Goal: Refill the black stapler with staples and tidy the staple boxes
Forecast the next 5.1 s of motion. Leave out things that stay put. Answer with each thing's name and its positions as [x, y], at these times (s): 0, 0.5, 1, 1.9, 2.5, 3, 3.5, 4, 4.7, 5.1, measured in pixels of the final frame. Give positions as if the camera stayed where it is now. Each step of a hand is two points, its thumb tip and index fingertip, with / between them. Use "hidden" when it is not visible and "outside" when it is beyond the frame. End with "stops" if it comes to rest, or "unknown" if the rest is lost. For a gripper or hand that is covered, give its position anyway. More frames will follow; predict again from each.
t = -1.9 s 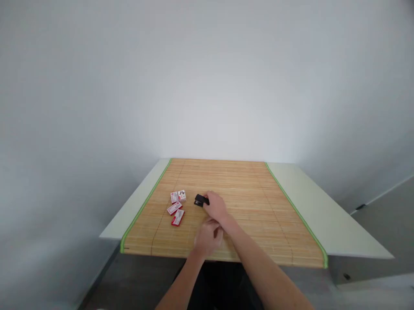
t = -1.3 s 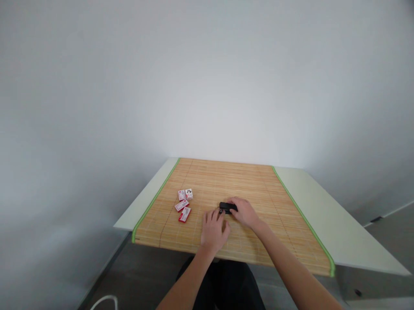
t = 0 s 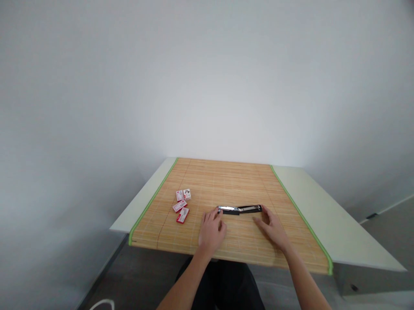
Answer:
red and white staple box: [182, 215] [183, 216] [228, 225] [229, 225] [224, 225] [222, 225] [224, 226] [231, 226] stops
left hand: [223, 223]/[225, 211] [183, 221]/[173, 216] [224, 230]/[224, 220] [223, 231]/[220, 222] [223, 232]/[219, 223] [223, 232]/[219, 223] [224, 232]/[219, 223] [223, 232]/[219, 223] [225, 233]/[223, 224] [226, 233]/[223, 225]
right hand: [259, 218]/[261, 206] [260, 221]/[268, 208] [261, 223]/[261, 219] [239, 232]/[236, 222] [231, 226]/[231, 227] [227, 223]/[229, 223] [227, 223]/[226, 223] [241, 227]/[240, 226] [240, 233]/[237, 225] [237, 233]/[233, 224]

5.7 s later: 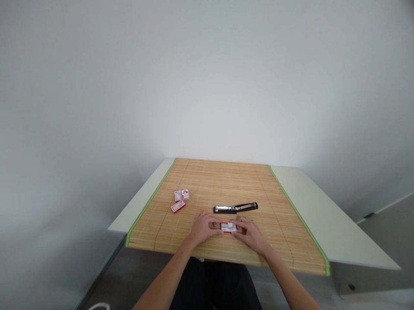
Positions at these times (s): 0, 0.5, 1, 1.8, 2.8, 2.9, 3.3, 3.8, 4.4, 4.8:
black stapler: [235, 208] [235, 208] [237, 214] [239, 214] [237, 216] [232, 215] [225, 213] [240, 217] [237, 219] [233, 220]
red and white staple box: [228, 227] [227, 228] [227, 228] [227, 228] [227, 228] [227, 228] [227, 228] [227, 228] [221, 224] [225, 227]
strip of silver staples: hidden [229, 225] [222, 214] [223, 215] [225, 215] [225, 215] hidden hidden hidden hidden
left hand: [224, 233]/[222, 224] [219, 215]/[217, 207] [221, 221]/[221, 214] [221, 221]/[220, 213] [221, 221]/[221, 213] [221, 222]/[221, 213] [221, 222]/[221, 214] [229, 239]/[232, 223] [225, 234]/[223, 218] [232, 238]/[229, 221]
right hand: [234, 233]/[231, 224] [227, 228]/[225, 224] [225, 214]/[224, 214] [225, 215]/[224, 214] [251, 215]/[249, 211] [242, 213]/[242, 209] [226, 218]/[225, 213] [238, 214]/[239, 207] [238, 216]/[235, 211] [235, 217]/[233, 211]

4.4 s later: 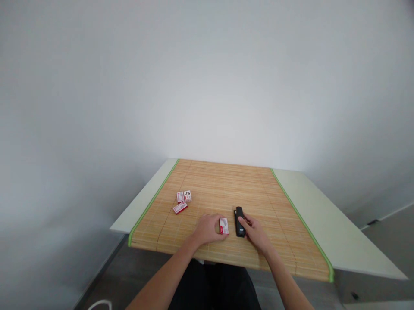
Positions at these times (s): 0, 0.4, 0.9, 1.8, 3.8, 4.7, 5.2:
red and white staple box: [180, 208] [180, 208] [182, 206] [225, 223] [234, 232] stops
red and white staple box: [180, 197] [180, 197] [180, 197] [180, 197] [180, 197] [229, 225] [230, 225]
left hand: [227, 237]/[226, 220] [234, 241]/[231, 223] [188, 213]/[183, 201] [224, 234]/[227, 215] [182, 204]/[177, 191] [231, 236]/[232, 216] [229, 231]/[226, 209]

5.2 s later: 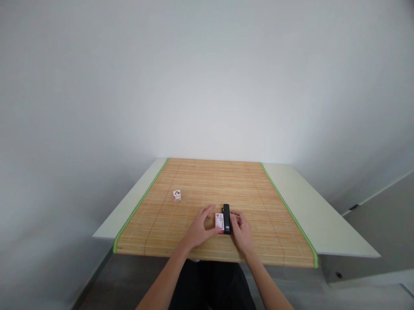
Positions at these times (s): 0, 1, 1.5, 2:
small white staple box with dark picture: [177, 195] [215, 207] [218, 208] [219, 210]
left hand: [219, 227]/[215, 206] [214, 202]/[213, 202] [214, 207]/[214, 202] [216, 214]/[218, 208]
right hand: [233, 216]/[231, 213] [233, 216]/[230, 214] [222, 239]/[230, 216] [223, 235]/[229, 216]

